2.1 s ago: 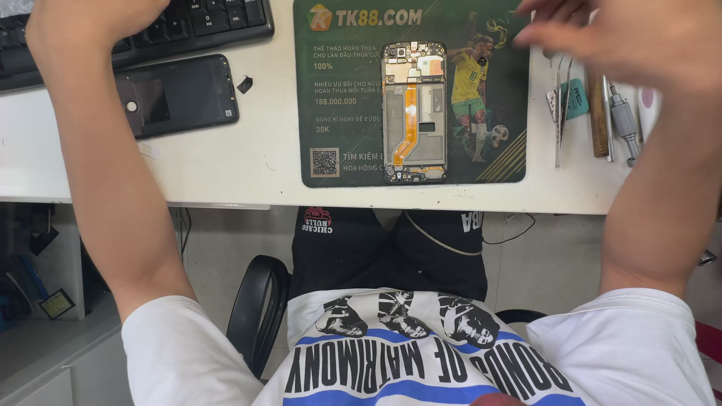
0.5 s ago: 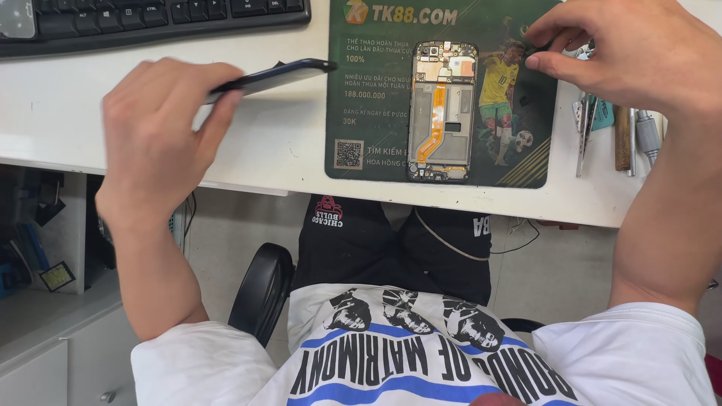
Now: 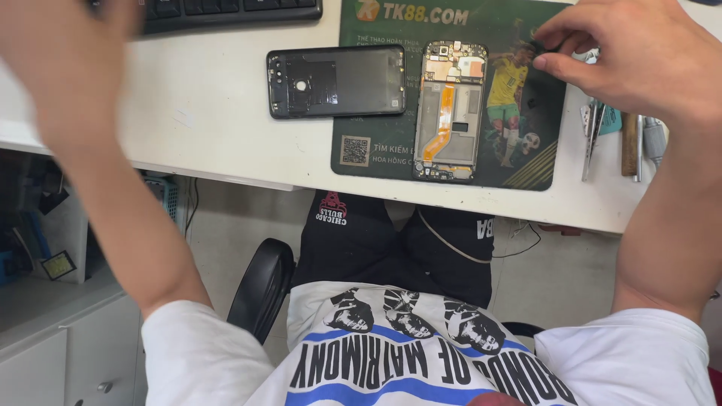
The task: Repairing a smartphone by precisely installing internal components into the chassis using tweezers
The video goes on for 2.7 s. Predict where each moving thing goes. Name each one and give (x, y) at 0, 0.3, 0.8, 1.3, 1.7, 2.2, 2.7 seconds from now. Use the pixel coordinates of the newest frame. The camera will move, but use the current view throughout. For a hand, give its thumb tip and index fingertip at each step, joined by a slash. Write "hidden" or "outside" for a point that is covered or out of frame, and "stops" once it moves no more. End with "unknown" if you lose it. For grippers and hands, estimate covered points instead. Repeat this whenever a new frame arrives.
bubble-wrapped phone screen: (61, 6) (72, 9) (89, 15) (96, 6) outside (422, 38) (476, 32)
right hand: (544, 60)/(542, 46) (538, 59)/(540, 46) (539, 57)/(542, 40) (541, 58)/(543, 43) (546, 60)/(546, 45) (503, 47)/(496, 6) (518, 33)/(524, 14)

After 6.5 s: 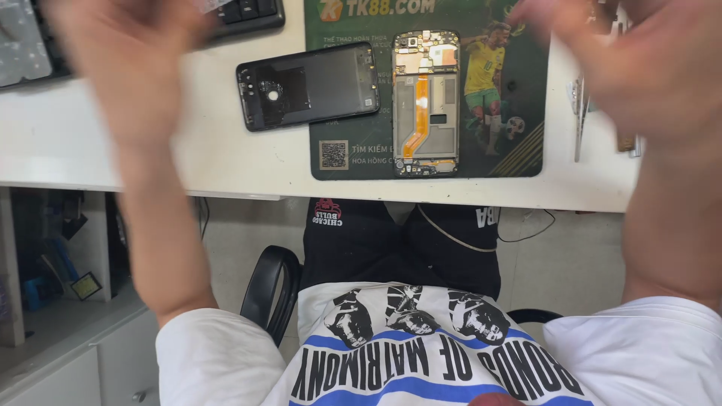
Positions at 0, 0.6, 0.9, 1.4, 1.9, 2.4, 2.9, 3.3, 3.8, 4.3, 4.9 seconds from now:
black phone back cover: (308, 86) (308, 86) (308, 86) (308, 86) (308, 86) (299, 75) (266, 74) stops
black plastic speaker module: hidden (461, 132) (453, 145) (476, 132) (460, 140) (484, 130) (439, 161) (435, 162) (427, 160) (424, 159) (421, 158)
left hand: (254, 15)/(243, 10) (427, 142)/(429, 132) (441, 135)/(444, 127) (449, 181)/(442, 145) (422, 146)/(424, 138) (341, 114)/(325, 52) (413, 176)/(406, 139) (413, 167)/(403, 155) (409, 161)/(400, 156) (390, 153)/(396, 153) (384, 165)/(392, 166)
right hand: (514, 23)/(487, 22) (461, 141)/(462, 121) (453, 143)/(446, 116) (484, 124)/(494, 97) (478, 149)/(490, 123) (494, 136)/(517, 108) (458, 174)/(476, 147) (443, 177)/(451, 152) (442, 169)/(445, 155) (439, 169)/(443, 156) (439, 167)/(441, 160)

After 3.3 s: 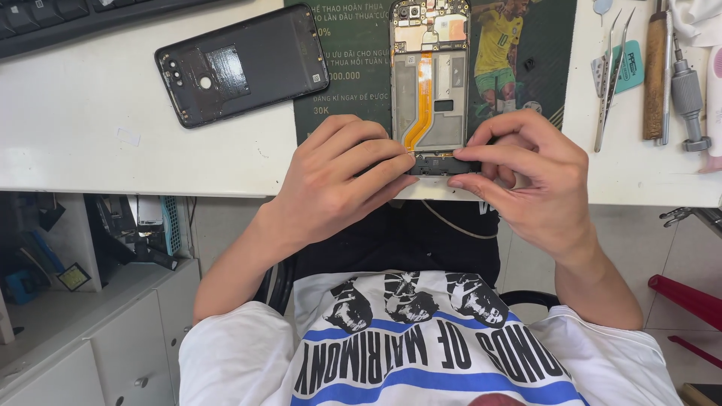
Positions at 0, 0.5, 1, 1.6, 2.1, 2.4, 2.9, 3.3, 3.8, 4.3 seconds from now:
black plastic speaker module: (442, 165) (433, 163) (429, 161) stops
left hand: (417, 173)/(407, 160) (413, 166)/(403, 161) (392, 157)/(398, 158) (385, 171)/(394, 171) (382, 170)/(385, 168) (374, 159)/(381, 162) (399, 163)/(394, 158) (406, 165)/(396, 160) (406, 166)/(395, 162) (402, 161)/(392, 162)
right hand: (450, 178)/(459, 151) (449, 170)/(453, 155) (445, 170)/(450, 156) (445, 168)/(448, 160) (448, 163)/(447, 158) (450, 163)/(447, 159) (451, 162)/(446, 161) (449, 167)/(447, 159) (446, 163)/(451, 153) (445, 166)/(447, 158)

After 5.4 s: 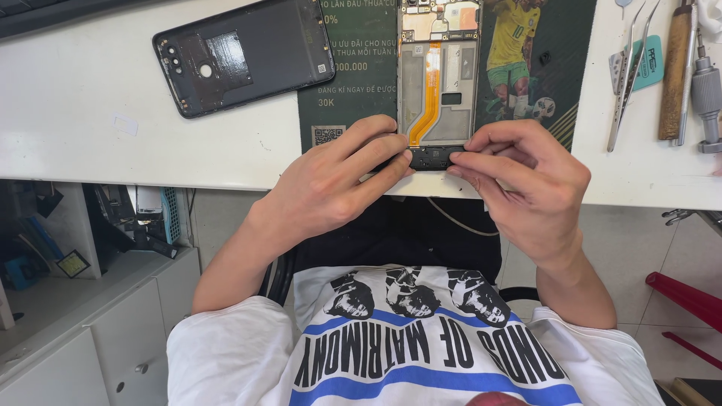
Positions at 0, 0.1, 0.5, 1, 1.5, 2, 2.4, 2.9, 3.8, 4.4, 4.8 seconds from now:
left hand: (408, 159)/(398, 158) (408, 161)/(399, 158) (406, 162)/(399, 156) (406, 158)/(400, 155) (401, 176)/(401, 160) (403, 162)/(416, 157) (396, 160)/(414, 155) stops
right hand: (450, 160)/(455, 152) (454, 160)/(459, 150) (453, 155)/(458, 156) (453, 157)/(457, 149) (448, 177)/(451, 156) (467, 174)/(461, 162) (472, 164)/(470, 158) (458, 152)/(467, 144) (456, 156)/(476, 145) (454, 154)/(479, 155) (460, 156)/(483, 149)

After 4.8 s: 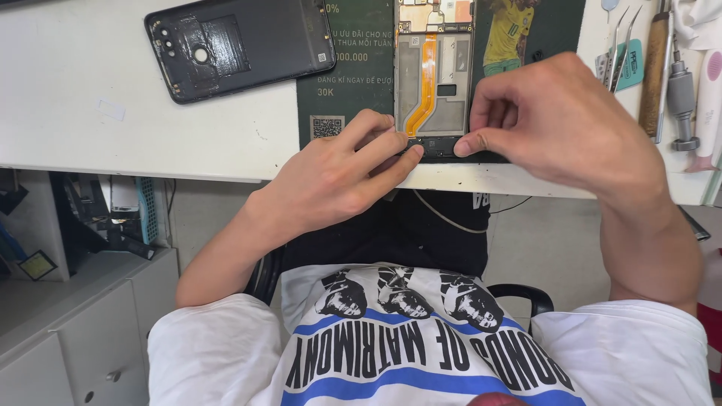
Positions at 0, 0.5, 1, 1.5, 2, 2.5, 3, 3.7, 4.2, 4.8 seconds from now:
curved metal tweezers: (619, 54) (619, 54) (619, 54) (619, 54) (619, 54) (619, 54) (619, 54) (617, 62) (464, 128) (466, 158)
left hand: (394, 147)/(411, 146) (387, 147)/(409, 146) (406, 152)/(421, 143) (412, 153)/(423, 147) (410, 154)/(420, 146) (414, 165)/(415, 149) (420, 152)/(410, 134) (418, 154)/(406, 136) stops
right hand: (456, 150)/(479, 143) (438, 152)/(484, 141) (440, 150)/(485, 137) (490, 137)/(494, 133) (465, 153)/(470, 144) (472, 148)/(467, 145) (624, 93)/(619, 86) (618, 74)/(626, 59) (483, 137)/(461, 133) (449, 163)/(453, 144)

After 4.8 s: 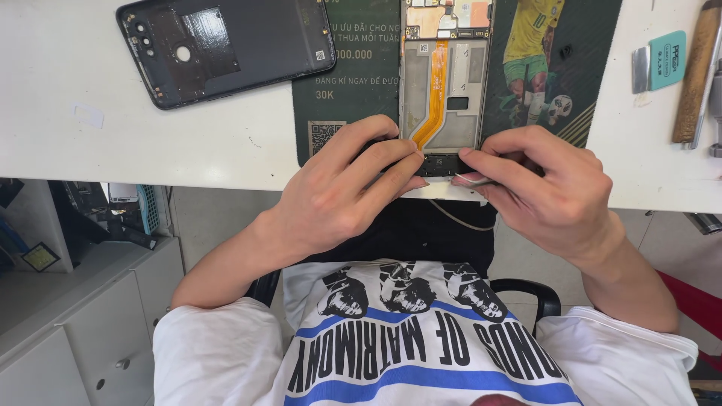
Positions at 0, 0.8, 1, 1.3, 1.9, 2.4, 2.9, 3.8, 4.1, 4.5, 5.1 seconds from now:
black plastic speaker module: (441, 165) (448, 166) (447, 167) (449, 166) (449, 164) (466, 164) (485, 165) (489, 168) (486, 166) (487, 168) (475, 166)
curved metal tweezers: (483, 180) (513, 196) (510, 199) (516, 197) (511, 198) (525, 194) (520, 189) (527, 182) stops
left hand: (426, 175)/(412, 156) (426, 174)/(420, 162) (424, 179)/(413, 163) (432, 176)/(423, 170) (441, 178)/(425, 154) (497, 172)/(468, 153) (485, 168)/(466, 157) stops
right hand: (461, 171)/(466, 151) (482, 175)/(494, 153) (481, 170)/(489, 159) (492, 165)/(494, 161) (473, 166)/(487, 152) (508, 187)/(516, 164) (509, 183)/(515, 169) (518, 177)/(517, 157) (518, 173)/(517, 157) (523, 162)/(515, 155) (520, 169)/(518, 158)

